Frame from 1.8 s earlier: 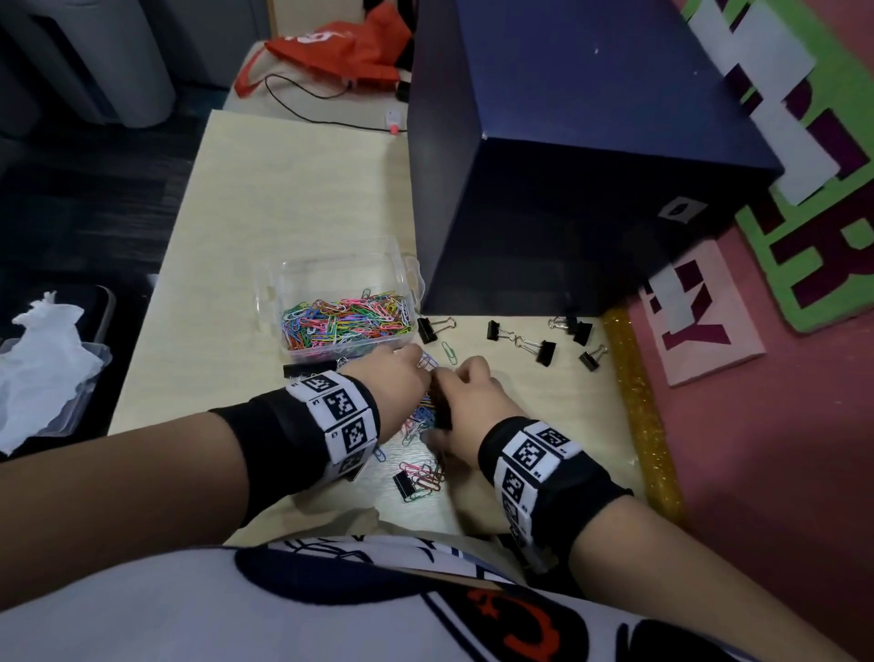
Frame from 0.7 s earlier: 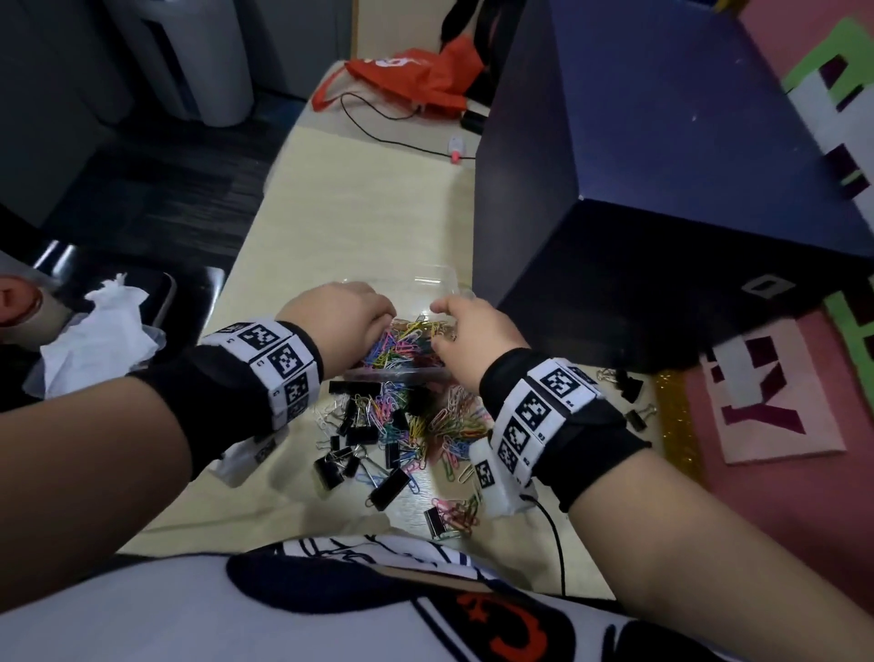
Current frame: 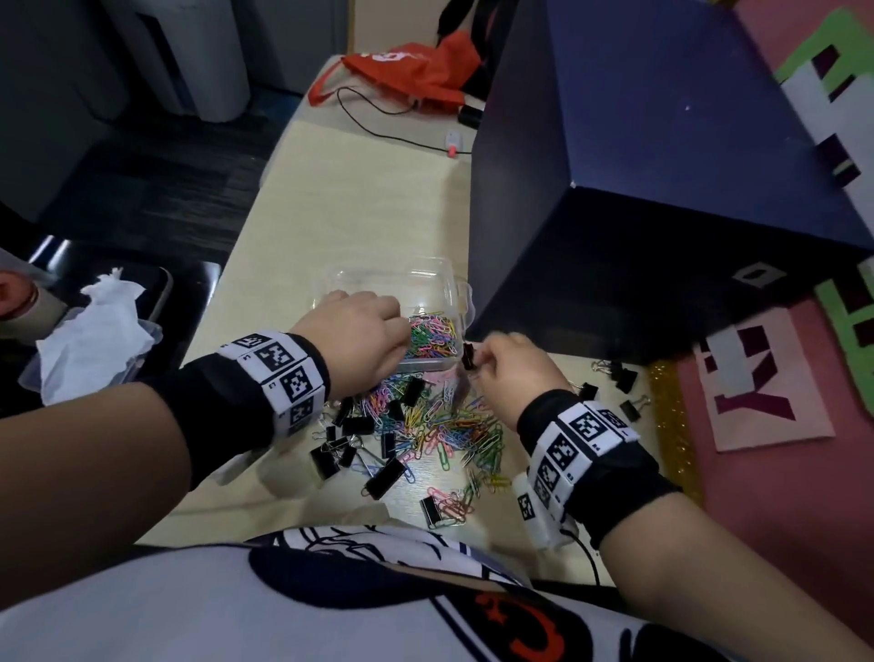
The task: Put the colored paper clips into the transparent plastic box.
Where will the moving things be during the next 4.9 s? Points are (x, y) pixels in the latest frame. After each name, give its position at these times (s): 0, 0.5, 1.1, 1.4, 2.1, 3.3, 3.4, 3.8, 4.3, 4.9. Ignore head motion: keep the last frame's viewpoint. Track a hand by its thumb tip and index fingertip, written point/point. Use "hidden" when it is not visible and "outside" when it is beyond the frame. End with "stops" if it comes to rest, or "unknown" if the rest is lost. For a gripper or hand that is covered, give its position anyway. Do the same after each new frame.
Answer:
bunch of colored paper clips: (462, 430) (462, 430) (470, 446) (480, 446) (476, 424) (461, 421) (467, 423) (491, 424) (444, 332) hidden
left hand: (405, 347)/(392, 346) (406, 404)/(421, 396) (448, 416)/(456, 399) (453, 417)/(462, 398) (433, 411)/(437, 407) (416, 435)/(431, 417) (420, 426)/(437, 412) (411, 422)/(429, 412) (411, 412)/(419, 410) (429, 389)/(432, 387)
right hand: (486, 362)/(473, 361) (490, 422)/(464, 389) (507, 428)/(474, 376) (513, 425)/(491, 405) (505, 427)/(485, 408) (454, 441)/(463, 400) (475, 432)/(466, 405) (504, 416)/(495, 410) (426, 333)/(438, 313) (448, 445)/(454, 398)

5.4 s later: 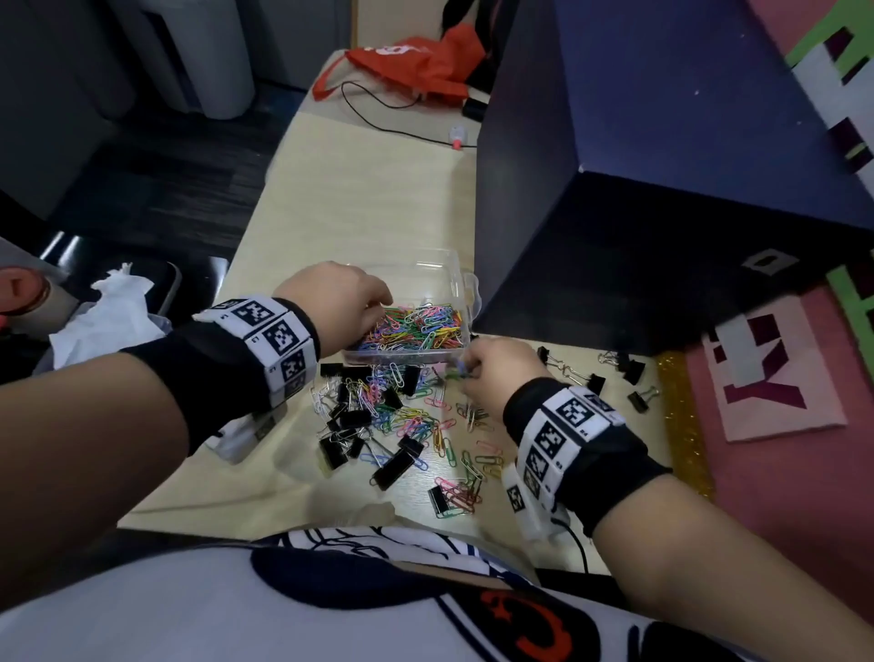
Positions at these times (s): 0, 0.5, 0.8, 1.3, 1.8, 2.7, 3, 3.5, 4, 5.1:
black binder clip: (438, 500) (438, 500) (438, 500) (438, 500) (463, 459) (521, 406) (587, 384) (565, 384) stops
large black binder clip: (392, 470) (392, 470) (392, 470) (406, 453) (419, 438) (515, 376) (545, 357) (583, 354) stops
left hand: (384, 303)/(391, 296) (399, 340)/(409, 323) (407, 360)/(400, 358) (395, 480)/(432, 431) (390, 475)/(405, 422) (475, 391)/(459, 387) (522, 366)/(536, 331) (416, 433)/(431, 413) (455, 407)/(464, 389) (402, 466)/(436, 403)
right hand: (464, 374)/(459, 368) (457, 362)/(432, 329) (483, 364)/(477, 360) (452, 470)/(471, 428) (448, 478)/(452, 444) (511, 408)/(528, 401) (582, 389)/(602, 367) (513, 409)/(480, 367) (482, 405)/(473, 388) (471, 452)/(483, 407)

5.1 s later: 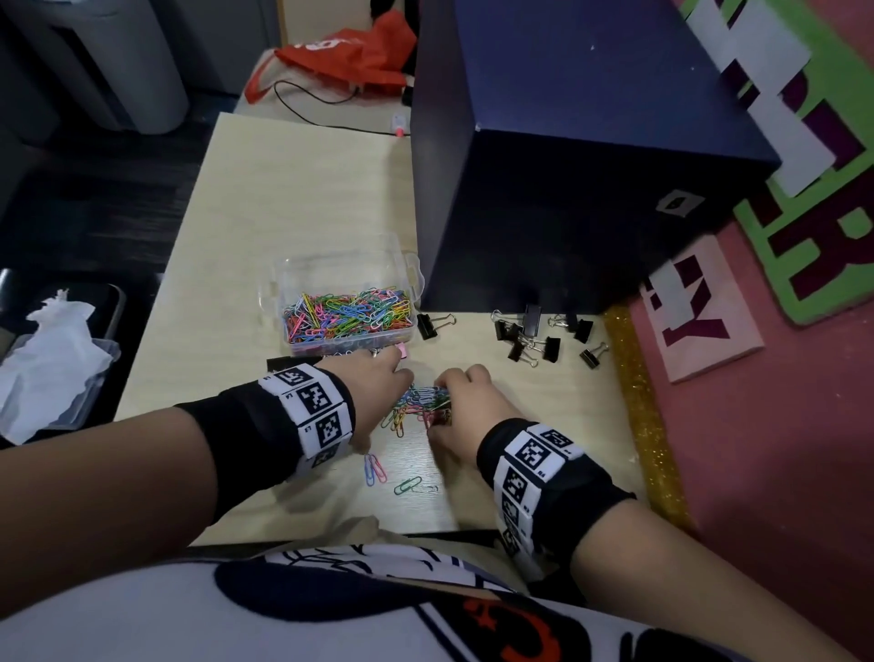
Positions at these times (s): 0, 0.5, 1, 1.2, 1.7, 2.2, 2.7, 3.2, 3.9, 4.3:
bunch of colored paper clips: (423, 403) (433, 407) (420, 402) (419, 403) (435, 346) hidden hidden hidden hidden hidden
left hand: (361, 450)/(391, 385) (372, 478)/(400, 390) (389, 426)/(391, 388) (374, 406)/(383, 394) (390, 354)/(392, 350) (350, 315)/(357, 306) (340, 387)/(365, 371) (362, 409)/(374, 397) (355, 353)/(363, 355) (357, 391)/(371, 377)
right hand: (429, 428)/(438, 383) (444, 457)/(459, 395) (428, 431)/(434, 374) (444, 408)/(429, 389) (431, 353)/(429, 344) (434, 340)/(441, 330) (402, 423)/(389, 390) (459, 388)/(445, 384) (418, 342)/(419, 326) (438, 424)/(434, 382)

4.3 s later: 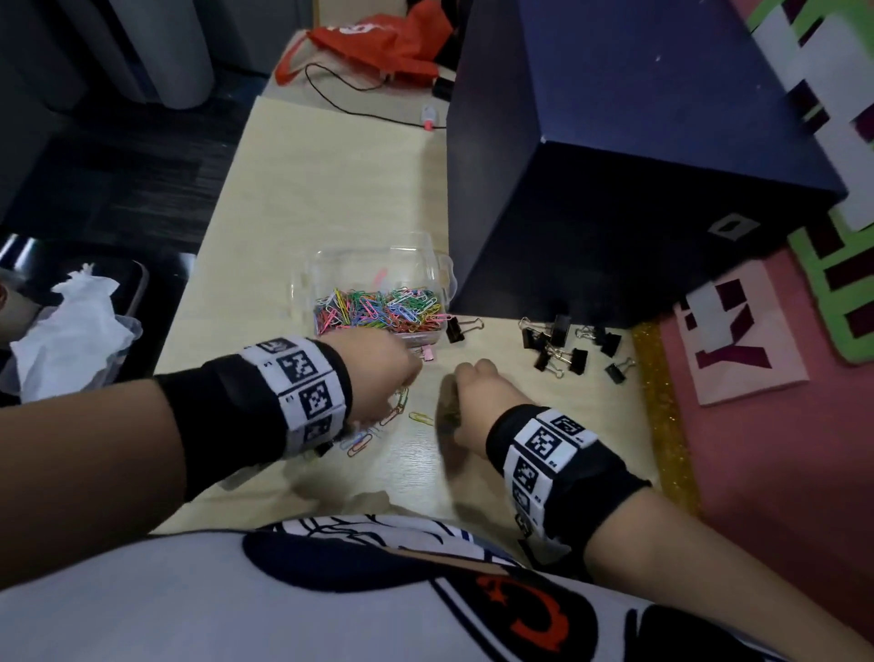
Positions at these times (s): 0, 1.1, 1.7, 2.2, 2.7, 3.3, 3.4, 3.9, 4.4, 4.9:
left hand: (385, 391)/(399, 378) (350, 321)/(343, 332) (356, 280)/(388, 271) (358, 286)/(361, 282) (370, 259)/(383, 266) (376, 286)/(392, 292) (370, 285)/(387, 297) (356, 293)/(371, 290) (344, 279)/(339, 290) (370, 300)/(388, 289)
right hand: (462, 430)/(460, 386) (406, 335)/(393, 304) (421, 347)/(406, 336) (417, 356)/(408, 346) (407, 356)/(406, 346) (406, 353)/(404, 334) (408, 353)/(406, 336) (376, 359)/(371, 307) (391, 351)/(405, 325) (402, 349)/(403, 318)

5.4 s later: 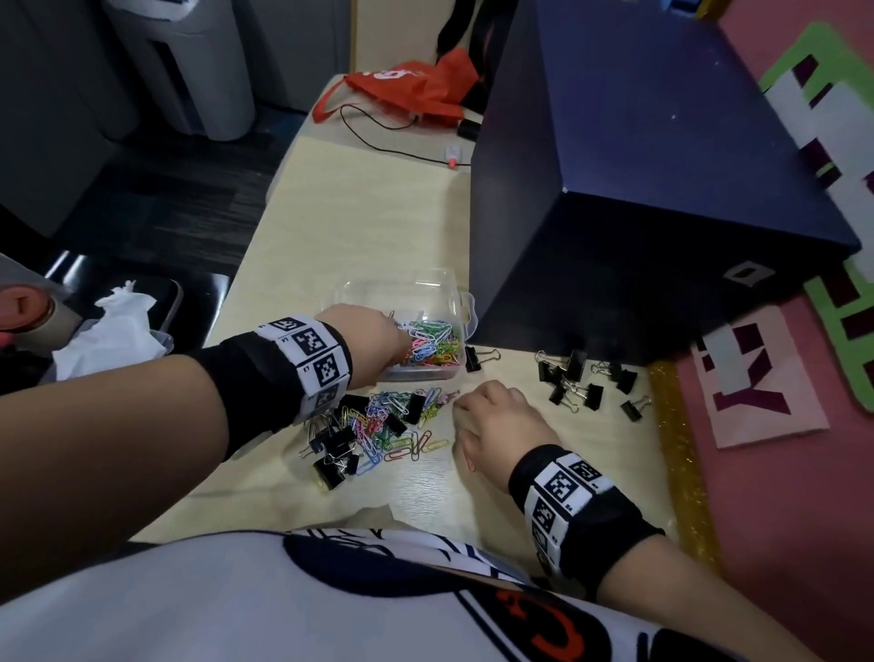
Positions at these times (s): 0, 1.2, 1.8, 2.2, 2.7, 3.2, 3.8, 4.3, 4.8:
small pink binder clip: (453, 397) (530, 385) stops
black binder clip: (395, 424) (395, 424) (395, 424) (395, 424) (418, 442) (550, 390) hidden hidden hidden
black binder clip: hidden hidden hidden hidden hidden (467, 386) (512, 396) stops
left hand: (378, 366)/(383, 359) (423, 415)/(439, 381) (380, 432)/(378, 406) (364, 431)/(374, 396) (341, 416)/(347, 409) (471, 397)/(483, 377) (376, 386)/(374, 387) (373, 402)/(399, 380) (369, 397)/(374, 385)
right hand: (462, 424)/(456, 397) (473, 434)/(468, 412) (442, 417)/(431, 391) (438, 438)/(429, 398) (407, 449)/(403, 416) (528, 381)/(537, 368) (480, 428)/(468, 418) (446, 403)/(426, 389) (447, 413)/(418, 392)

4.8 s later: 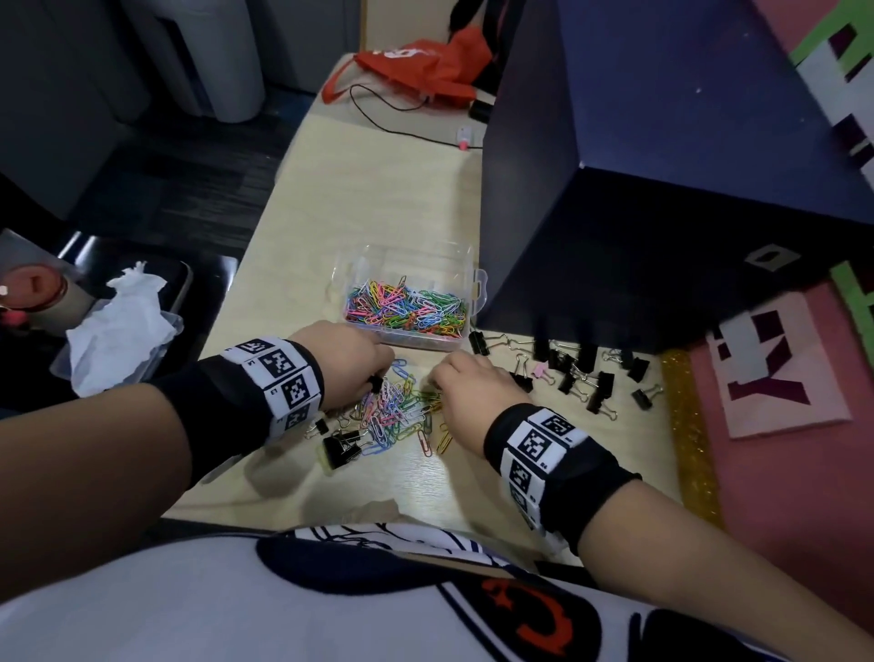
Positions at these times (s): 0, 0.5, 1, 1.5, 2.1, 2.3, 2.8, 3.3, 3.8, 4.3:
black binder clip: (374, 384) (380, 387) (430, 351) hidden hidden hidden hidden hidden hidden hidden
black binder clip: (340, 449) (340, 449) (340, 449) (340, 449) (353, 431) (357, 425) (502, 394) (572, 386) hidden hidden
left hand: (376, 380)/(382, 368) (376, 386)/(381, 368) (410, 359)/(418, 334) (306, 420)/(315, 374) (312, 402)/(308, 377) (315, 401)/(309, 374) (427, 400)/(427, 371) (439, 360)/(440, 354) (335, 429)/(339, 382) (325, 409)/(337, 382)
right hand: (454, 397)/(426, 376) (453, 398)/(429, 380) (432, 355)/(442, 367) (457, 372)/(460, 357) (361, 452)/(333, 439) (367, 435)/(344, 410) (506, 393)/(493, 378) (557, 381)/(557, 363) (446, 430)/(429, 416) (426, 437)/(413, 421)

